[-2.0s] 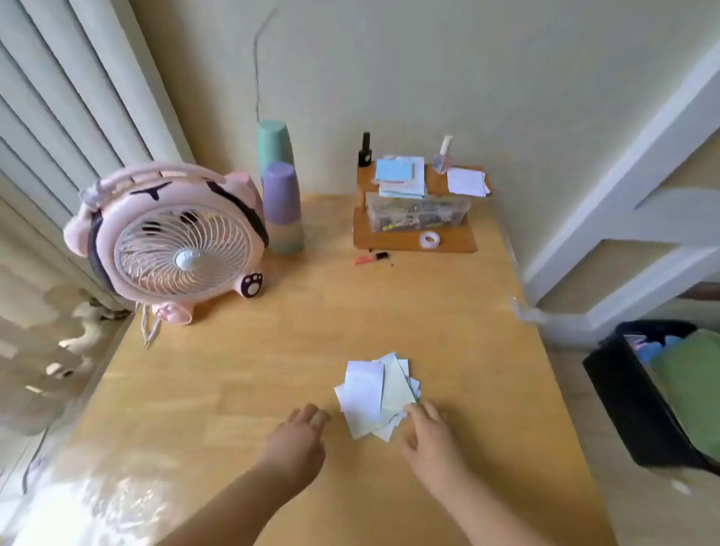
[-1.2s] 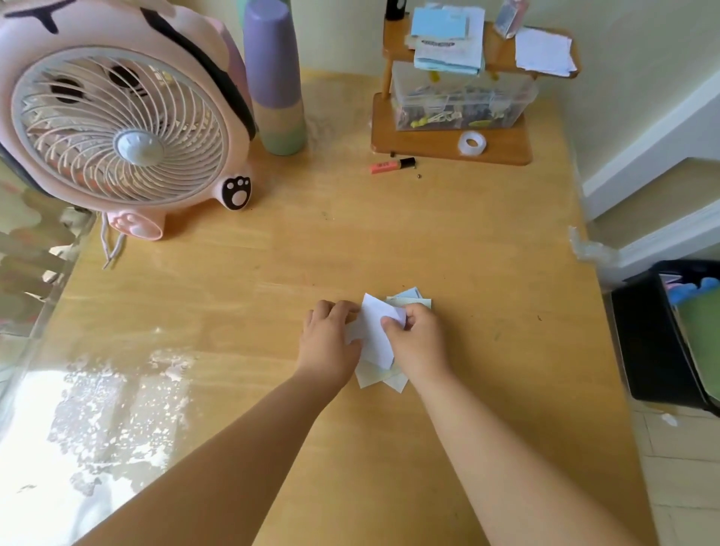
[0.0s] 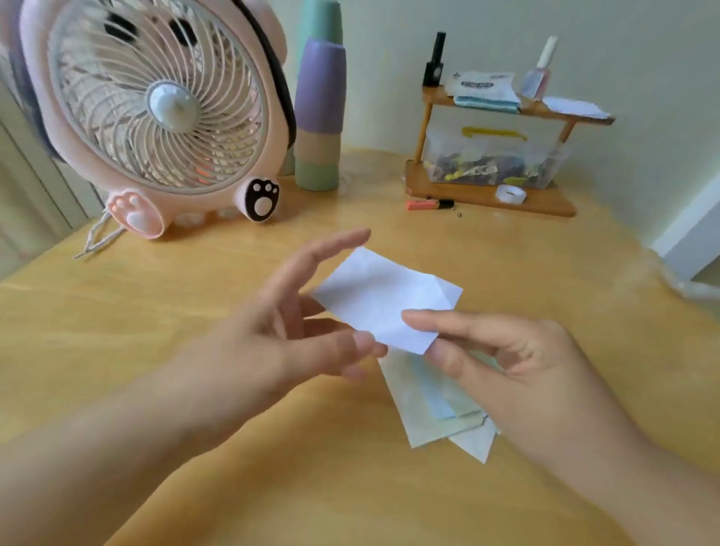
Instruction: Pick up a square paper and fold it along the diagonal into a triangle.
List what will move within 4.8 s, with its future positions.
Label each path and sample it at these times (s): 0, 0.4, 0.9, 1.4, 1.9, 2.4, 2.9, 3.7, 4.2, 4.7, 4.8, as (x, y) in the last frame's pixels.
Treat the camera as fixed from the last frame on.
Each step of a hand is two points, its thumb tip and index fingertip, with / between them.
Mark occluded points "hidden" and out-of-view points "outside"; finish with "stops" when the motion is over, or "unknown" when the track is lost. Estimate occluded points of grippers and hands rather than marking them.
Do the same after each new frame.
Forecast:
light blue and white paper sheet: (386, 297) (480, 327) (474, 378) (472, 447) (474, 518) (454, 506) stops
left hand: (376, 358)/(378, 237) (507, 479)/(501, 333) (503, 528)/(472, 452) (483, 506)/(392, 454) (504, 543)/(507, 464) (501, 493)/(495, 450) (481, 483)/(484, 405) (477, 484)/(489, 443) (474, 478)/(490, 447) (477, 481)/(493, 451) (508, 490)/(497, 451)
right hand: (424, 353)/(406, 314) (514, 439)/(523, 372) (531, 473)/(516, 442) (484, 447)/(540, 461) (475, 464)/(535, 455) (510, 503)/(489, 414) (521, 452)/(500, 465) (515, 443)/(500, 460) (549, 461)/(514, 458) (542, 442)/(520, 460) (540, 435)/(532, 470)

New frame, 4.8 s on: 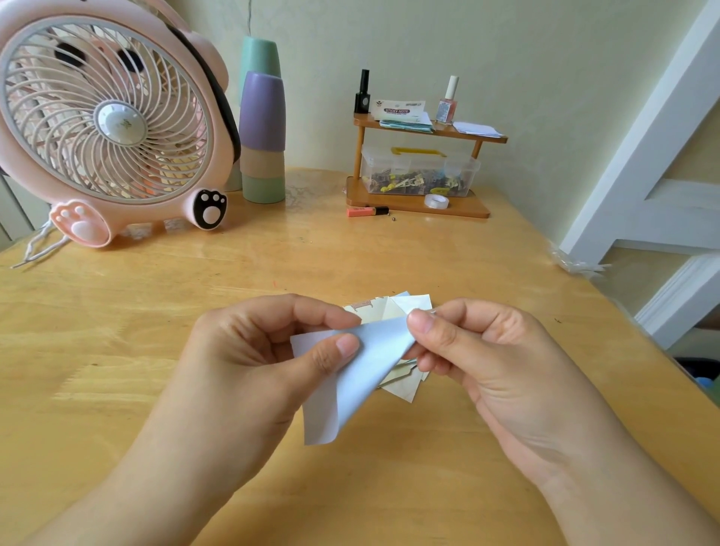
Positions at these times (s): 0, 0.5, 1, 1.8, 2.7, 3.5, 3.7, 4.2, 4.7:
light blue and white paper sheet: (353, 367) (350, 360) (350, 366) (348, 370) (348, 369) (322, 514) (321, 517) (296, 492) (272, 473)
left hand: (388, 352)/(379, 327) (359, 344)/(370, 319) (361, 350)/(371, 300) (357, 341)/(366, 324) (354, 336)/(363, 321) (305, 465)/(323, 464) (302, 459)/(334, 457) (299, 455)/(296, 428) (274, 434)/(281, 416)
right hand: (412, 321)/(410, 347) (438, 264)/(394, 314) (399, 337)/(404, 370) (396, 334)/(395, 372) (406, 322)/(389, 353) (325, 437)/(353, 446) (314, 439)/(341, 442) (320, 421)/(337, 430) (330, 400)/(355, 430)

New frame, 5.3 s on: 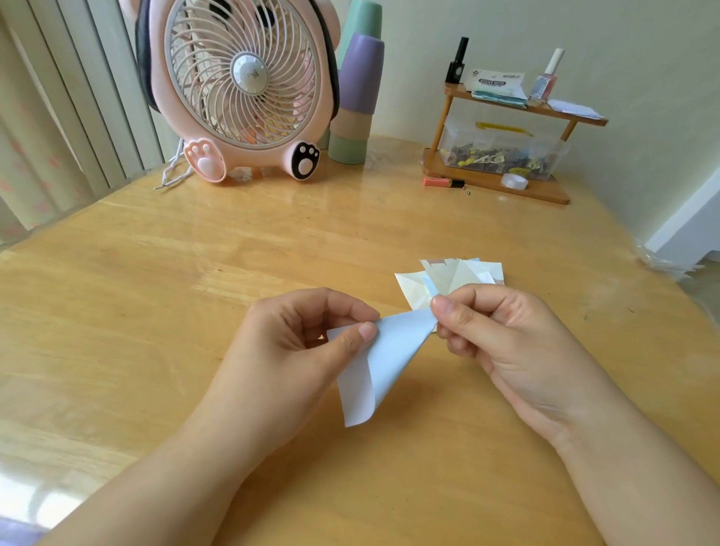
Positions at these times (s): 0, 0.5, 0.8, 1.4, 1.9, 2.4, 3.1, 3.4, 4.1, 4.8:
light blue and white paper sheet: (377, 358) (377, 354) (383, 378) (401, 415) (402, 416) (399, 413) (397, 382) (399, 389) (402, 417) (395, 419)
left hand: (377, 328)/(388, 315) (373, 323)/(385, 315) (383, 339)/(387, 330) (372, 435)/(388, 401) (374, 442)/(381, 409) (375, 443)/(381, 411) (386, 369)/(385, 344) (386, 383)/(397, 359) (364, 407)/(382, 412) (351, 414)/(361, 425)
right hand: (433, 309)/(437, 334) (430, 293)/(425, 320) (409, 321)/(419, 340) (391, 358)/(406, 365) (400, 353)/(420, 366) (401, 354)/(424, 367) (417, 332)/(430, 354) (400, 342)/(425, 362) (376, 363)/(404, 377) (380, 363)/(404, 343)

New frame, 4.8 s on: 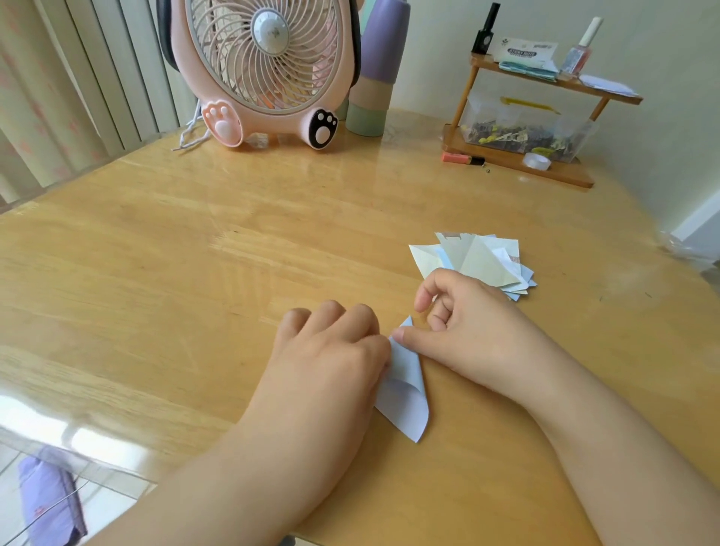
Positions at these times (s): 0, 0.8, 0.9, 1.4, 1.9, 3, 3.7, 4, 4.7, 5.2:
left hand: (360, 373)/(369, 384) (391, 426)/(372, 386) (390, 426)/(371, 382) (393, 437)/(375, 387) (398, 431)/(373, 390) (391, 432)/(375, 392) (389, 433)/(375, 393) (388, 432)/(373, 393) (385, 437)/(373, 391) (386, 439)/(373, 391)
right hand: (390, 328)/(416, 309) (383, 349)/(402, 337) (381, 356)/(402, 337) (378, 353)/(398, 336) (384, 343)/(402, 338) (410, 320)/(414, 328) (406, 334)/(410, 339) (414, 376)/(418, 378) (414, 352)/(416, 363) (407, 308)/(408, 318)

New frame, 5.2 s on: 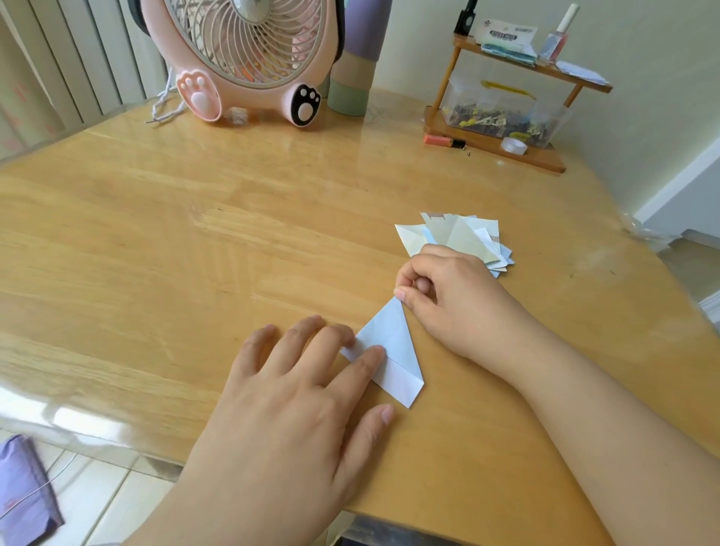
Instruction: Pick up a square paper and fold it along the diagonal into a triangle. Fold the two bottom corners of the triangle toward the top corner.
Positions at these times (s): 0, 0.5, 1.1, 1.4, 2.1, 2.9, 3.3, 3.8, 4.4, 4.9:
light blue and white paper sheet: (389, 351) (389, 348) (391, 347) (389, 341) (412, 258) (403, 285) (403, 288) (388, 286) (375, 283) (371, 281)
left hand: (380, 404)/(364, 363) (378, 402)/(363, 362) (378, 405)/(372, 362) (385, 400)/(378, 356) (440, 252)/(411, 238) (420, 268)/(418, 238) (418, 271)/(419, 247) (405, 270)/(388, 269) (374, 252)/(367, 262) (359, 252)/(359, 260)
right hand: (395, 284)/(397, 294) (410, 361)/(418, 370) (379, 291)/(396, 307) (381, 292)/(394, 303) (435, 241)/(421, 263) (423, 253)/(409, 264) (426, 256)/(412, 267) (377, 305)/(395, 322) (372, 302)/(404, 338) (373, 298)/(404, 328)

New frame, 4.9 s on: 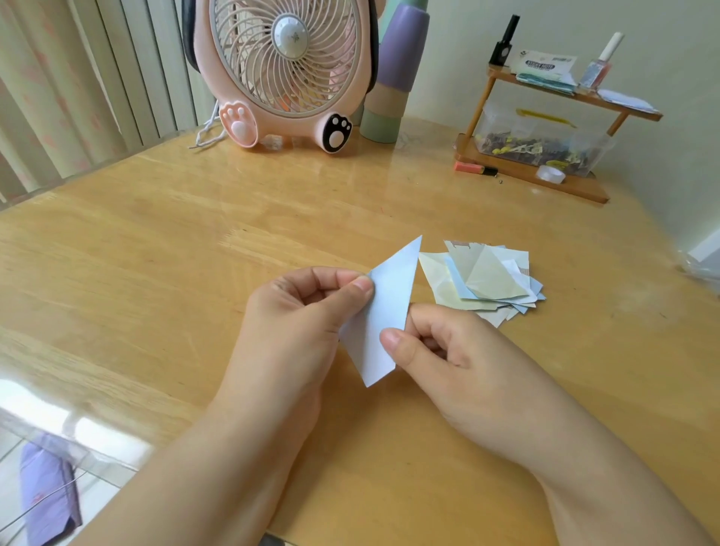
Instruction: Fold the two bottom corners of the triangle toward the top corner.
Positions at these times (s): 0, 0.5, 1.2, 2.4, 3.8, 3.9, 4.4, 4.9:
light blue and white paper sheet: (381, 312) (399, 332) (422, 349) (392, 287) (390, 242) (394, 244) (362, 286) (365, 290)
left hand: (371, 280)/(371, 288) (398, 301)/(397, 310) (440, 336)/(417, 327) (367, 278)/(363, 286) (446, 315)/(426, 307) (452, 317)/(416, 309) (417, 312)/(421, 285) (407, 307)/(418, 288)
right hand: (381, 330)/(413, 364) (402, 310)/(432, 343) (436, 274)/(452, 305) (428, 298)/(438, 328) (437, 294)/(456, 265) (439, 294)/(460, 257) (409, 313)/(433, 268) (410, 312)/(420, 321)

